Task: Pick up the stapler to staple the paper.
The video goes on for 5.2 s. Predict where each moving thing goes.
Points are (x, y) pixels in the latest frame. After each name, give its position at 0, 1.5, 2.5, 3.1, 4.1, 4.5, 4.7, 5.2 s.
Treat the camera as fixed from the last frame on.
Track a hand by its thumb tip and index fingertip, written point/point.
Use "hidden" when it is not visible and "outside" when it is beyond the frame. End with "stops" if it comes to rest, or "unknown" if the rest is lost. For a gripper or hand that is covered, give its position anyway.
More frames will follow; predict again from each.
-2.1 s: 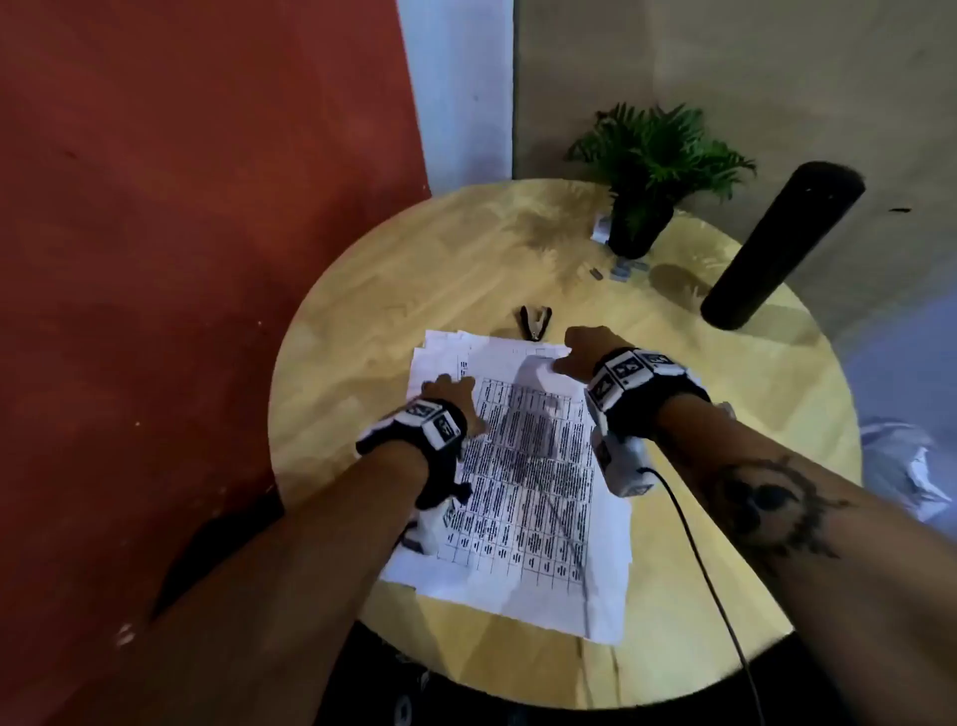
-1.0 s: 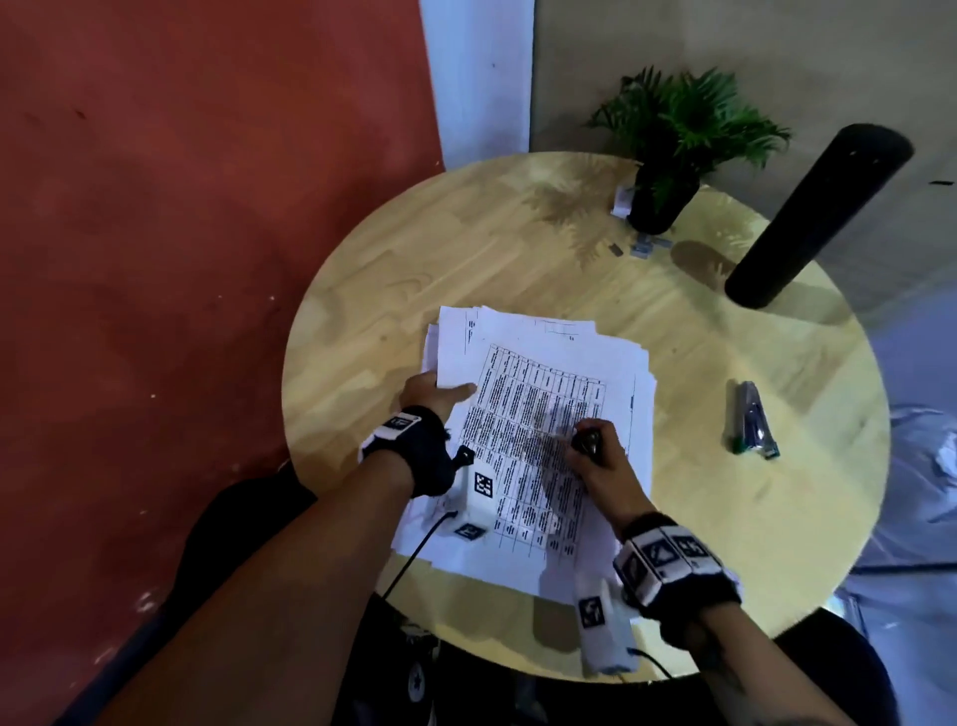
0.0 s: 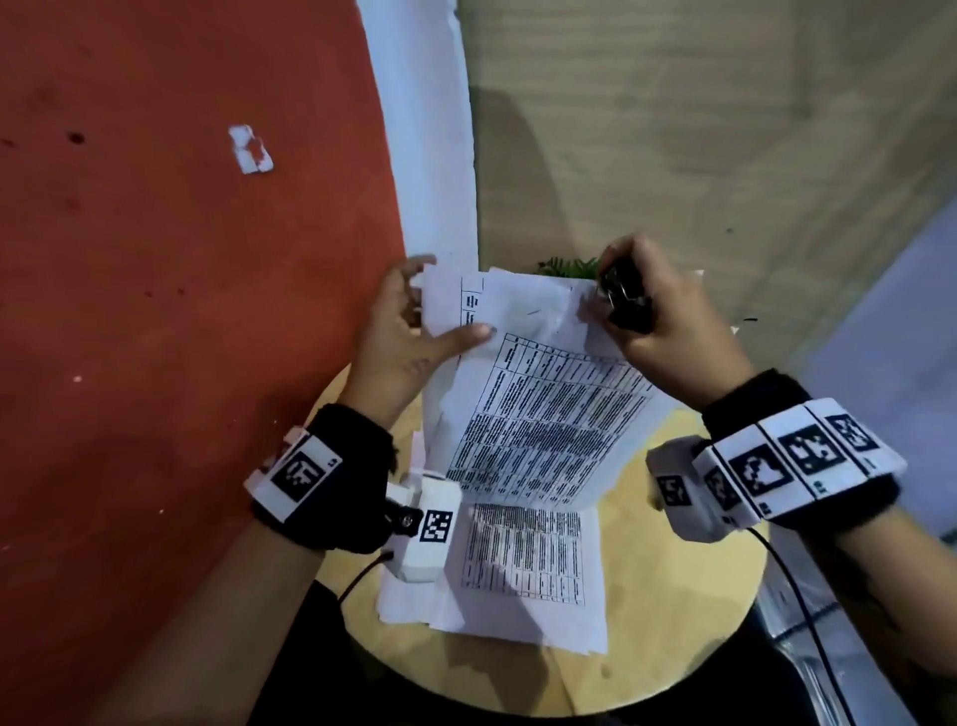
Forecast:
small black claw-style stapler: (627, 295) (588, 233) (593, 259) (596, 248) (620, 302) (605, 264) (587, 263) (583, 260)
printed sheets with bold table and header: (541, 397) (538, 385) (553, 414) (535, 376) (520, 323) (510, 335) (507, 329) (517, 331)
left hand: (495, 329)/(443, 266) (560, 236)/(535, 234) (595, 264)/(592, 235) (561, 249)/(572, 227) (502, 219)/(489, 217) (502, 235)/(485, 233) (505, 242)/(488, 243) (544, 257)/(506, 250)
right hand: (590, 303)/(599, 277) (563, 259)/(563, 197) (593, 261)/(574, 240) (561, 259)/(560, 221) (585, 313)/(596, 287) (573, 288)/(572, 241) (572, 306)/(551, 251) (565, 309)/(542, 254)

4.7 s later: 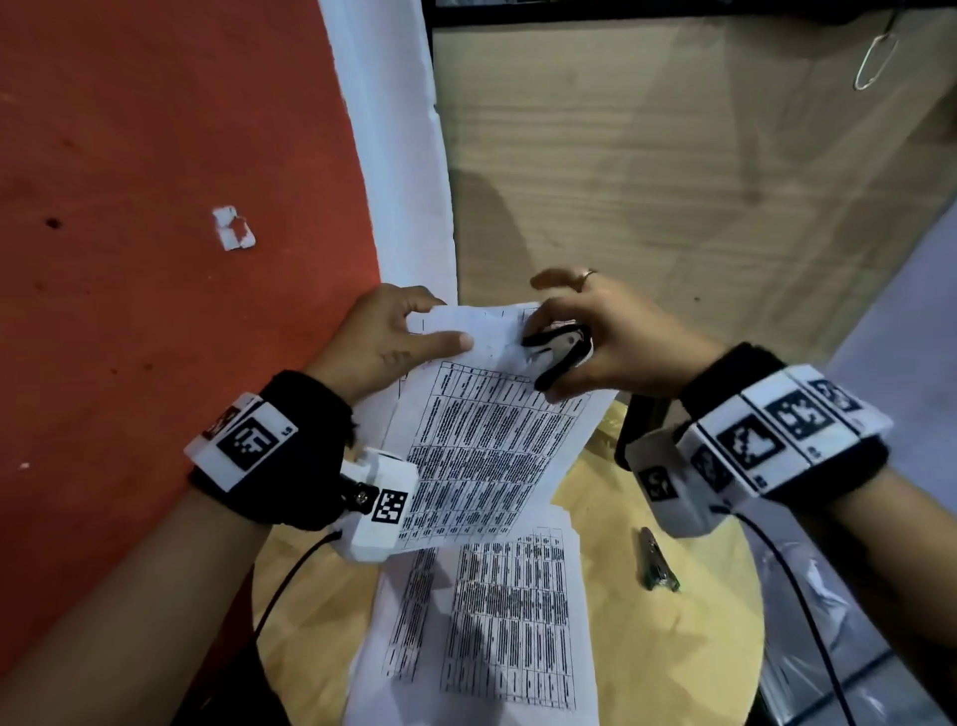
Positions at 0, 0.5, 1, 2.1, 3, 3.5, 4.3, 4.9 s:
small black claw-style stapler: (561, 353) (557, 354) (553, 359) (535, 375) (543, 360) (591, 361) (514, 365) (584, 391)
printed sheets with bold table and header: (481, 431) (493, 429) (504, 478) (492, 518) (504, 508) (504, 446) (505, 468) (474, 444)
left hand: (479, 338)/(463, 336) (518, 349)/(480, 342) (506, 357)/(498, 356) (505, 394)/(510, 368) (513, 354)/(516, 334) (515, 336)/(511, 330) (503, 333)/(492, 347) (493, 348)/(485, 340)
right hand: (548, 396)/(525, 341) (541, 402)/(516, 346) (542, 371)/(525, 324) (527, 376)/(502, 348) (510, 360)/(507, 319) (610, 291)/(581, 329) (489, 357)/(506, 313) (567, 404)/(569, 376)

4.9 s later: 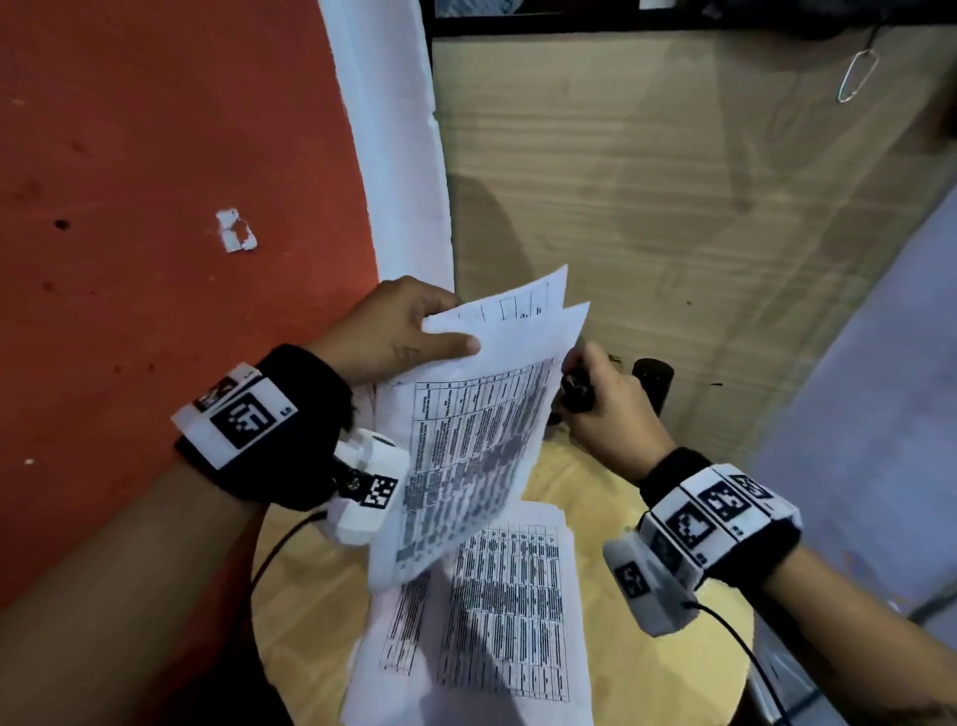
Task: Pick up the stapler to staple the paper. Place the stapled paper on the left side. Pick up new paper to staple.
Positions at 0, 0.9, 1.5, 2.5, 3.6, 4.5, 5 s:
small black claw-style stapler: (577, 389) (610, 304) (530, 633) (592, 645) (587, 648) (653, 465) (715, 401)
printed sheets with bold table and header: (471, 437) (421, 368) (403, 596) (349, 554) (338, 578) stops
printed sheets with bold table: (486, 617) (486, 617) (486, 617) (486, 617) (570, 557) (558, 459) (610, 434)
left hand: (490, 346)/(482, 339) (358, 352)/(351, 335) (350, 598)/(332, 606) (303, 523)/(281, 509) (526, 535)/(495, 543) (495, 449)/(481, 444) (534, 354)/(506, 354)
right hand: (561, 401)/(562, 374) (566, 307)/(592, 293) (505, 629)/(514, 632) (576, 651)/(590, 623) (573, 650)/(587, 620) (624, 457)/(639, 447) (673, 390)/(705, 382)

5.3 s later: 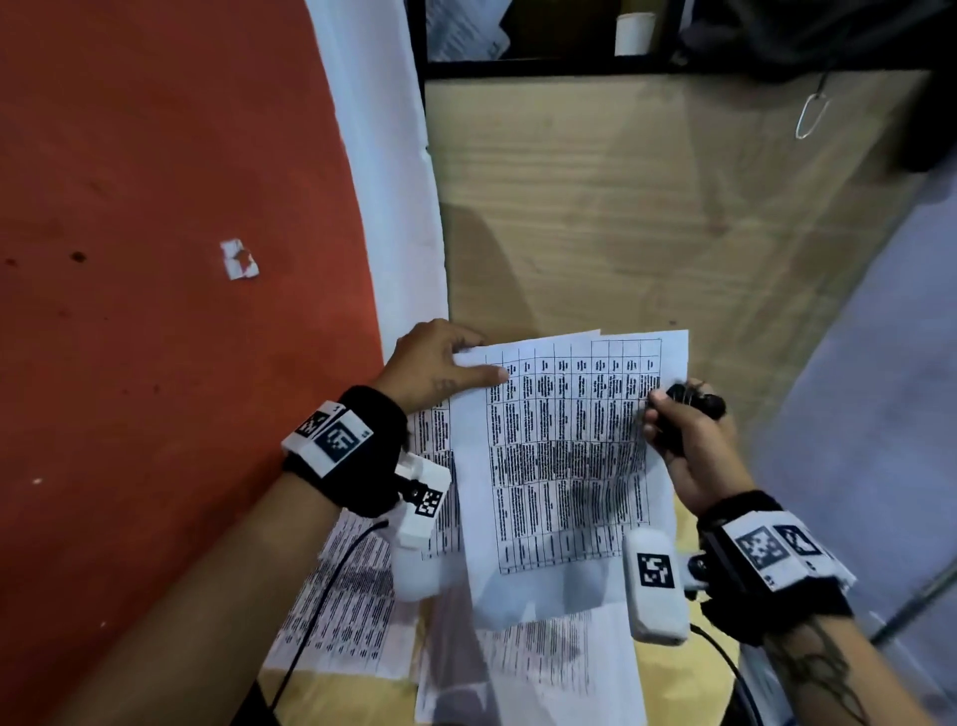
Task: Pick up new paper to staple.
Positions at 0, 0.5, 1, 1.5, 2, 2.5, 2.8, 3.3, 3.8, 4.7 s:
small black claw-style stapler: (691, 404) (698, 412) (547, 380) (510, 380) (503, 386) (517, 380) (539, 366) (542, 364) (556, 370) (537, 387)
printed sheets with bold table: (565, 467) (568, 480) (488, 474) (475, 502) (467, 517) (480, 502) (477, 478) (516, 467) (488, 456) (489, 477)
left hand: (518, 373)/(504, 367) (506, 385)/(495, 380) (491, 376)/(481, 374) (499, 377)/(492, 376) (496, 395)/(489, 388) (498, 389)/(502, 370) (505, 368)/(510, 355) (523, 348)/(480, 362) (488, 356)/(450, 374) (485, 376)/(468, 365)
right hand: (651, 392)/(679, 385) (657, 398)/(685, 392) (519, 400)/(540, 344) (526, 401)/(500, 366) (521, 385)/(505, 386) (522, 385)/(511, 369) (517, 376)/(511, 347) (528, 375)/(525, 344) (538, 377)/(537, 354) (520, 430)/(509, 379)

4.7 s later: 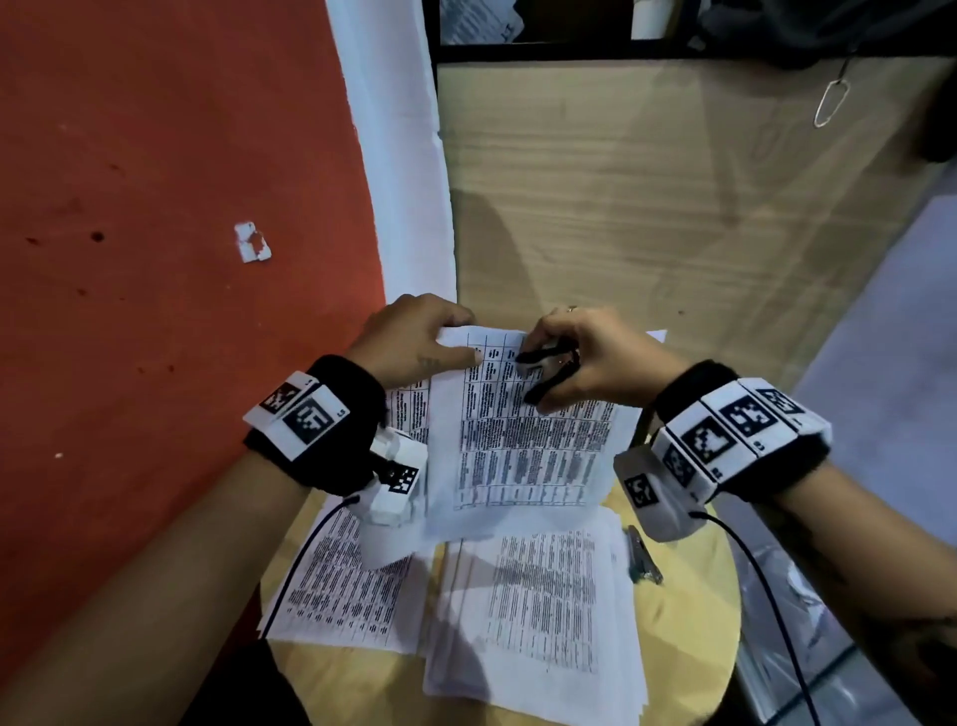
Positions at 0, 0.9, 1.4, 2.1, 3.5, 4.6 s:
small black claw-style stapler: (550, 370) (545, 356) (537, 364) (547, 358) (595, 404) (559, 481)
printed sheets with bold table: (516, 442) (525, 471) (519, 479) (531, 478) (488, 430) (352, 460)
left hand: (499, 358)/(481, 347) (529, 354)/(489, 362) (533, 361)/(501, 360) (520, 356)/(512, 353) (472, 342)/(467, 333) (294, 453)/(297, 443)
right hand: (533, 412)/(522, 362) (546, 375)/(521, 331) (543, 372)/(522, 347) (529, 362)/(524, 337) (566, 433)/(573, 389) (549, 484)/(549, 477)

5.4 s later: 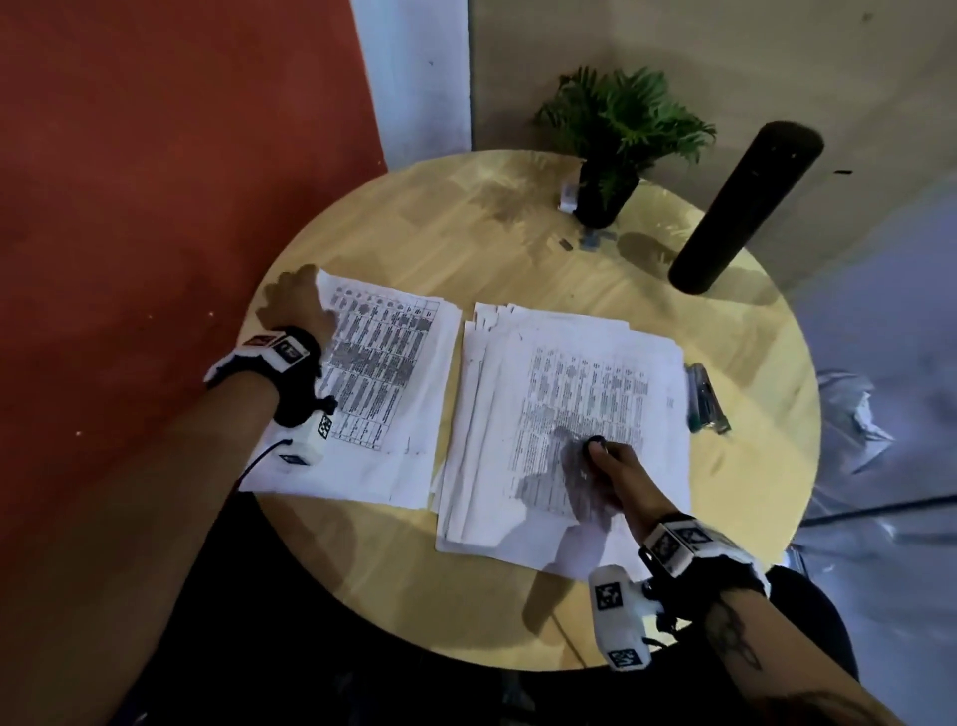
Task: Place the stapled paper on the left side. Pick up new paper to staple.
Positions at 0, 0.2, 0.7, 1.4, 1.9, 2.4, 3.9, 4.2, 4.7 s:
small black claw-style stapler: (595, 451) (597, 451) (591, 447) (589, 451) (707, 354) (923, 265) hidden hidden hidden
printed sheets with bold table: (366, 382) (345, 368) stops
printed sheets with faint table: (580, 442) (580, 442) (580, 442) (580, 431) (596, 384) (670, 292) (738, 475) (738, 460) (727, 521)
left hand: (330, 312)/(308, 272) (467, 345)/(469, 332) (537, 388)/(479, 362) (526, 378)/(513, 385) (522, 335)/(534, 321) (531, 204)/(450, 136) unknown
right hand: (588, 444)/(594, 463) (588, 442)/(599, 465) (585, 441)/(589, 448) (581, 447)/(588, 445) (715, 373)/(706, 342) outside/(904, 222) unknown

